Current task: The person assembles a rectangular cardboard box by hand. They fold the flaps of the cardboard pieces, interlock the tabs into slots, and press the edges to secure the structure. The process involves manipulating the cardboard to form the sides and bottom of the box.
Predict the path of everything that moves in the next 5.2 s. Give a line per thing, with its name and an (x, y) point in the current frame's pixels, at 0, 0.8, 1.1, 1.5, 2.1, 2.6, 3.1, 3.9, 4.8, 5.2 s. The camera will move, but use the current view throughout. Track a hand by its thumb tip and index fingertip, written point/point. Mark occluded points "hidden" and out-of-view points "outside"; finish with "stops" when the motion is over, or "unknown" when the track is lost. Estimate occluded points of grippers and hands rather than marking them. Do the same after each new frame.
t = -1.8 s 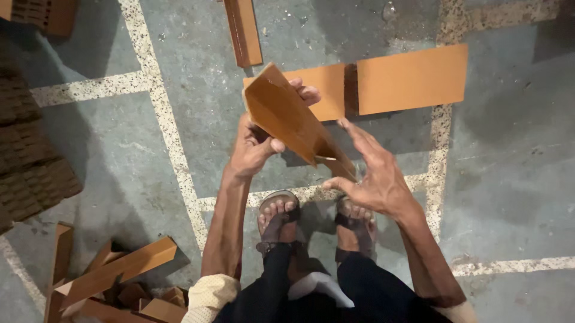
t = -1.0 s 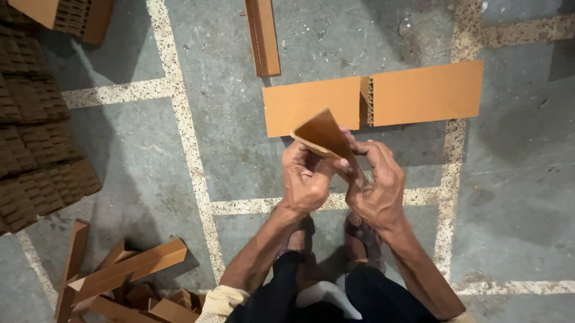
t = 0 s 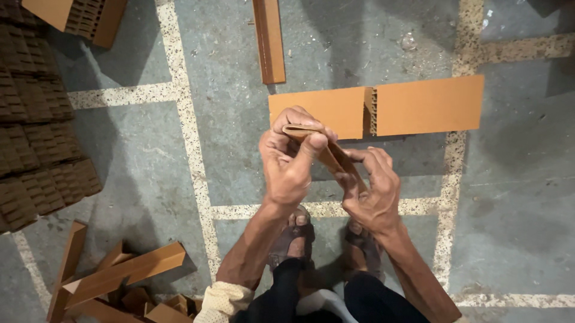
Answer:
notched brown cardboard angle strip: (331, 154) (323, 136) (333, 145) (346, 142) (394, 88) (418, 59) outside (416, 9) stops
left hand: (323, 136)/(320, 133) (314, 117)/(296, 79) (320, 121)/(305, 82) (329, 133)/(325, 88) (326, 17)/(340, 6) outside outside outside outside outside
right hand: (340, 172)/(348, 154) (329, 180)/(352, 138) (345, 116)/(340, 100) (350, 85)/(343, 79) outside outside (365, 102)/(367, 80) (368, 99)/(375, 85) stops

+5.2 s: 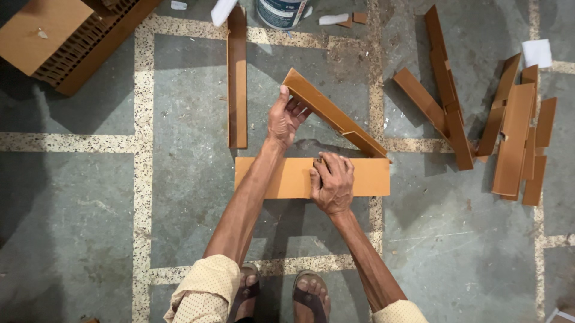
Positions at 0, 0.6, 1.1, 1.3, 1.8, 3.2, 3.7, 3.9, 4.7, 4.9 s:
notched brown cardboard angle strip: (337, 118) (337, 118) (336, 117) (336, 117) (338, 117) (358, 133) (353, 129) (355, 128) (335, 119) (334, 119)
right hand: (312, 169)/(316, 163) (312, 170)/(316, 162) (313, 170)/(316, 163) (313, 170)/(317, 163) (312, 170)/(316, 162) (291, 83)/(289, 73) (299, 77)/(297, 69) (298, 76)/(301, 63) (338, 156)/(340, 146) (338, 155)/(339, 147)

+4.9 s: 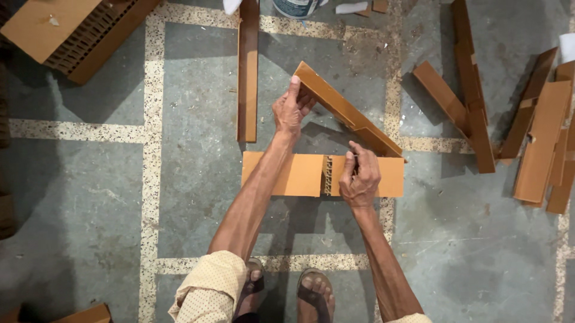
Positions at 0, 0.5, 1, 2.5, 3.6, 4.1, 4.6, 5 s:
notched brown cardboard angle strip: (349, 113) (349, 113) (349, 113) (352, 116) (350, 109) (310, 174) (306, 200) (304, 202)
left hand: (293, 79)/(308, 84) (295, 80)/(308, 84) (295, 80)/(306, 84) (291, 81)/(301, 85) (265, 84)/(283, 82) (202, 172)/(227, 162) (212, 199)/(231, 189) (210, 203)/(226, 194)
right hand: (351, 151)/(353, 143) (350, 152)/(352, 144) (349, 152)/(351, 144) (349, 153)/(352, 144) (355, 160)/(355, 152) (409, 216)/(393, 198) (397, 225)/(380, 218) (396, 231)/(382, 220)

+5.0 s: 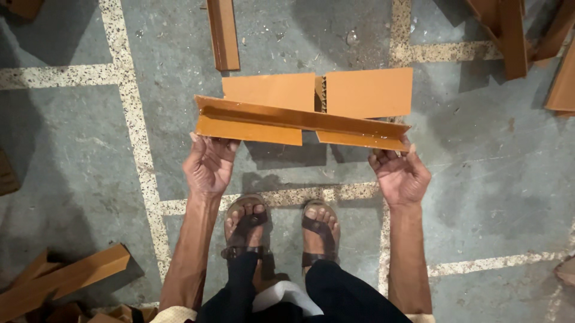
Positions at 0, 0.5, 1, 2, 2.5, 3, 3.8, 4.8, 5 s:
notched brown cardboard angle strip: (304, 123) (324, 57) (322, 66) (323, 66) (320, 59) (321, 55) (321, 53) (319, 63) (325, 64)
left hand: (192, 132)/(211, 120) (208, 65)/(211, 48) (214, 79)/(226, 60) (313, 117)/(302, 46) (310, 108)/(298, 43) (308, 102)/(300, 39) (299, 96)/(300, 48) (312, 103)/(306, 62) (314, 104)/(307, 62)
right hand: (417, 149)/(401, 137) (459, 58)/(439, 50) (423, 57)/(416, 36) (402, 78)/(402, 55) (347, 84)/(380, 51) (324, 100)/(371, 54) (336, 95)/(358, 61) (324, 33)/(325, 59) (399, 36)/(395, 47)

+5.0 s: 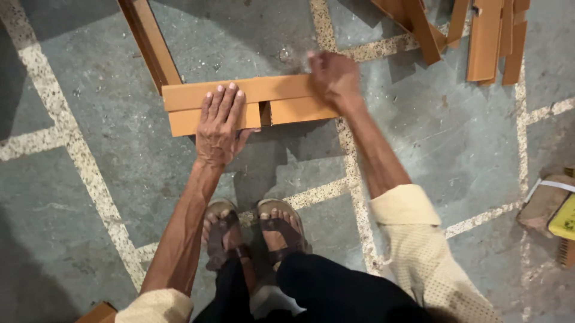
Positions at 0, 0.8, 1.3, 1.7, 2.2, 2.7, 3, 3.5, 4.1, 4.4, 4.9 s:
brown cardboard angle strip: (148, 40) (148, 40) (148, 40) (148, 40) (148, 40) (148, 40) (110, 31) (6, 211) stops
left hand: (256, 126)/(239, 91) (203, 137)/(172, 101) (193, 136)/(170, 107) (191, 134)/(163, 109) (188, 133)/(162, 109) (140, 103)/(122, 88) (129, 90)/(127, 93) outside (188, 52)/(161, 34) (179, 50)/(166, 38) (153, 49)/(172, 53)
right hand: (311, 54)/(313, 63) (320, 57)/(317, 61) (336, 51)/(321, 63) (338, 44)/(320, 59) (337, 45)/(316, 59) (331, 46)/(316, 62) (332, 46)/(317, 63) (329, 43)/(317, 61) (333, 44)/(320, 63) stops

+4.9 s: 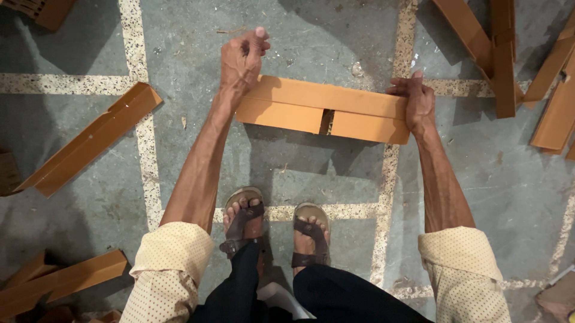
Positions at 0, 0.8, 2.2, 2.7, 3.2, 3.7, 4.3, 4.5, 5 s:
left hand: (259, 32)/(267, 41) (257, 33)/(261, 44) (252, 32)/(257, 46) (248, 29)/(257, 44) (240, 31)/(254, 42) (233, 36)/(246, 48) (301, 149)/(289, 72) (300, 142)/(289, 76) (306, 136)/(290, 76)
right hand: (419, 70)/(393, 85) (424, 71)/(393, 83) (425, 72)/(392, 82) (428, 71)/(393, 81) (429, 72)/(394, 82) (432, 73)/(393, 82) (386, 75)/(389, 65) (339, 70)/(342, 55) (392, 70)/(405, 56)

